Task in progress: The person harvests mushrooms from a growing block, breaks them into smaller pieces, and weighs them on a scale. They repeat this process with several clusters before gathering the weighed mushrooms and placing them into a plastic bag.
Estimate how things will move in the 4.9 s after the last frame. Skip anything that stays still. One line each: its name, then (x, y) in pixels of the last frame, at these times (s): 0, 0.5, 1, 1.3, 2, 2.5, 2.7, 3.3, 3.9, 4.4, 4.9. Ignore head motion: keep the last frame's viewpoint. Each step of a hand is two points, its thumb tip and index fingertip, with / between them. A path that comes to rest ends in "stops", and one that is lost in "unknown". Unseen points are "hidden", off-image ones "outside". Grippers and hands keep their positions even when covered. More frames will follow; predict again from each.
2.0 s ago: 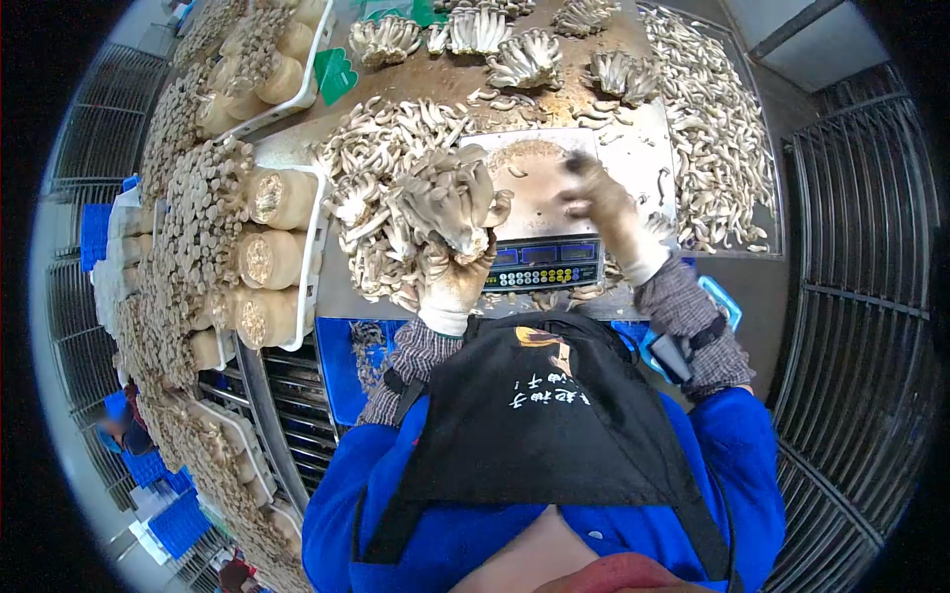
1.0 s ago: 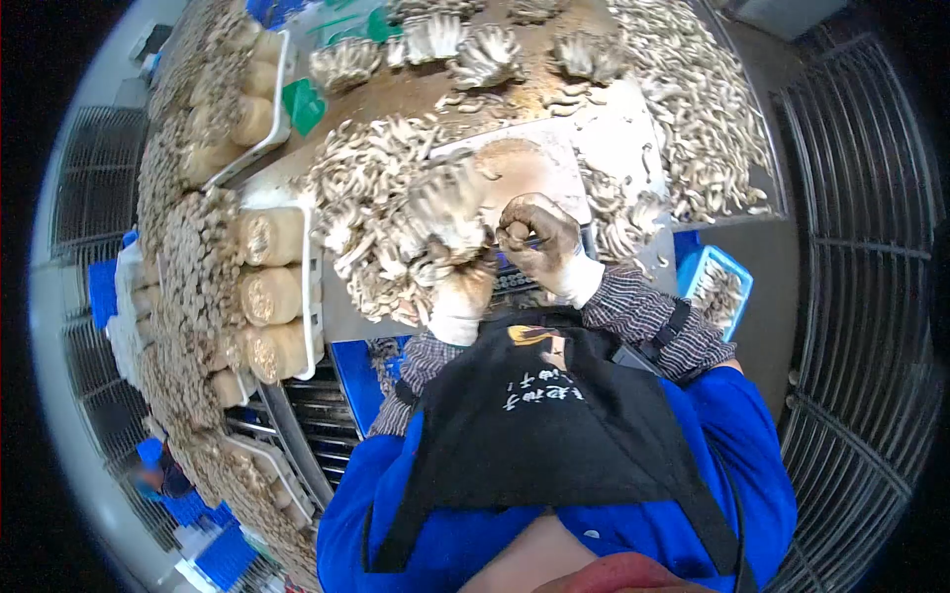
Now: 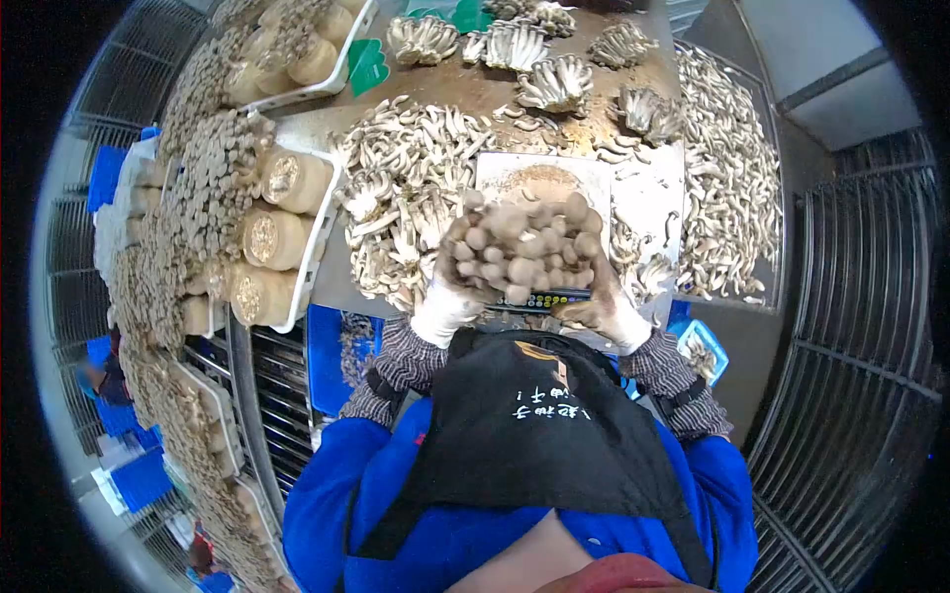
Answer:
large mushroom cluster with small caps: (527, 248) (507, 228) (513, 203) (534, 202) stops
mushroom cluster with big round caps: (368, 194) (368, 194) (368, 193) (367, 192) (459, 223) (529, 243) (553, 249) (668, 243) (679, 252) (562, 219) (502, 230)
left hand: (448, 234)/(480, 219) (526, 274)/(490, 210) (388, 206)/(343, 187) (377, 199)/(360, 181) (454, 269)/(435, 198) (530, 304)/(528, 242) (494, 297)/(481, 250) (423, 260)/(388, 237) (416, 258)/(389, 232) (506, 278)/(482, 207) (487, 244)/(496, 208)
right hand: (558, 308)/(568, 235) (552, 248)/(554, 218) (573, 213)/(587, 204) (619, 254)/(626, 242) (524, 294)/(531, 224) (549, 289)/(551, 230) (582, 273)/(582, 229) (690, 265)/(685, 244) (700, 279)/(694, 258) (568, 254)/(598, 201) (519, 269)/(552, 219)

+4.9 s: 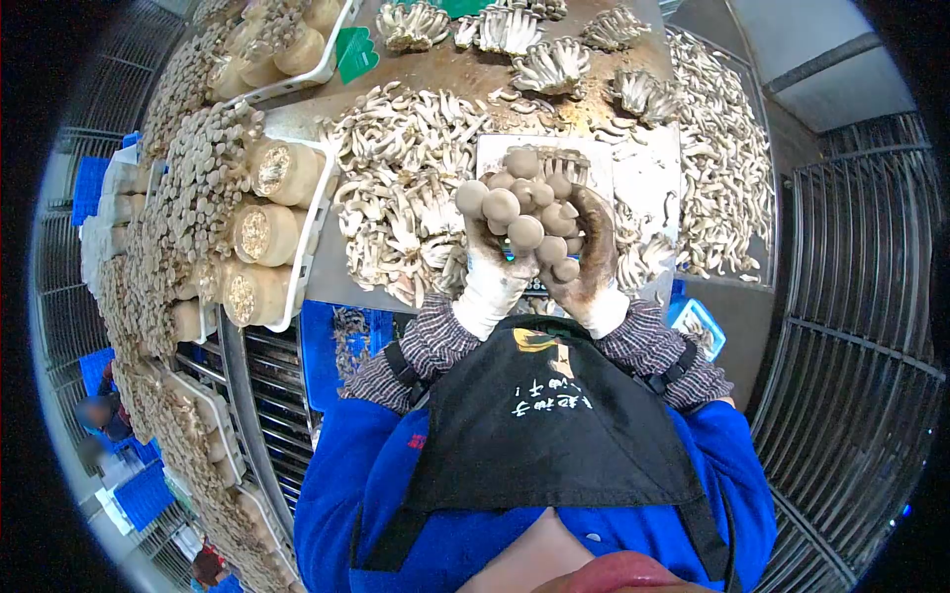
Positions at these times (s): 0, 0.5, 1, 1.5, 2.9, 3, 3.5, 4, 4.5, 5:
large mushroom cluster with small caps: (552, 170) (552, 170) (552, 170) (552, 170) (552, 170) (552, 170) (552, 170) (552, 170) (572, 184) (574, 167)
mushroom cluster with big round caps: (520, 208) (508, 197) (504, 193) (475, 209) (494, 192) (494, 192) (493, 191) (466, 197) (443, 192) (443, 192)
small mushroom clump: hidden hidden (540, 240) (667, 210) (638, 220) stops
left hand: (511, 221)/(516, 184) (520, 219)/(496, 176) (499, 213)/(496, 186) (473, 223)/(471, 209) (404, 213)/(409, 208) (407, 213)/(413, 209) (476, 208)/(428, 184) (461, 210)/(460, 204) (550, 200)/(537, 160) (554, 187)/(532, 140)
right hand: (535, 248)/(565, 198) (517, 249)/(533, 200) (529, 241)/(538, 220) (661, 210)/(668, 201) (664, 236)/(676, 226) (664, 237)/(676, 228) (657, 244)/(668, 232) (612, 233)/(619, 215) (576, 217)/(602, 193) (571, 202)/(602, 167)

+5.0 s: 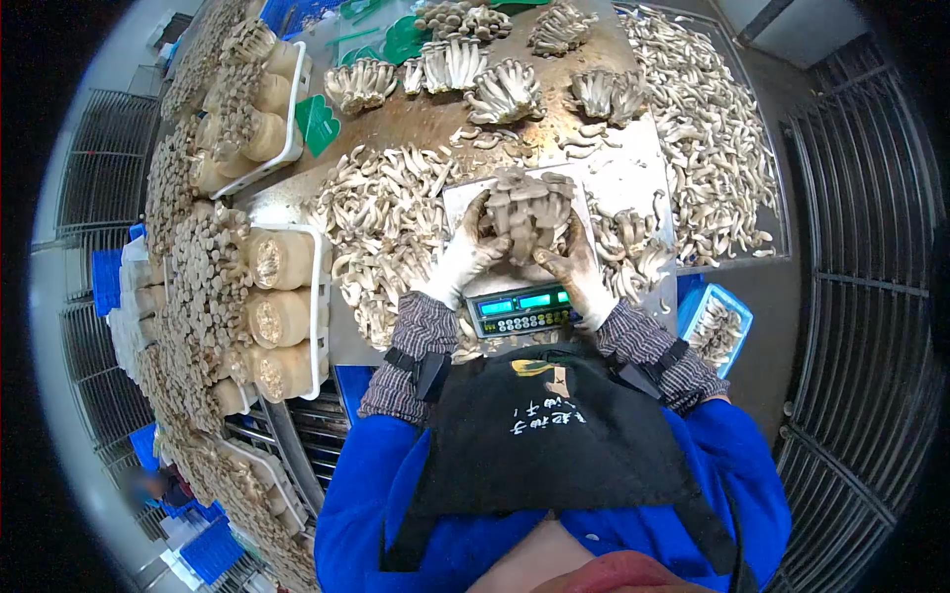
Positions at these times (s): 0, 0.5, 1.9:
large mushroom cluster with small caps: (528, 216) (559, 112) outside
left hand: (514, 241)/(488, 190) (554, 145)/(514, 101) outside
right hand: (534, 252)/(564, 201) (579, 150)/(596, 110) outside

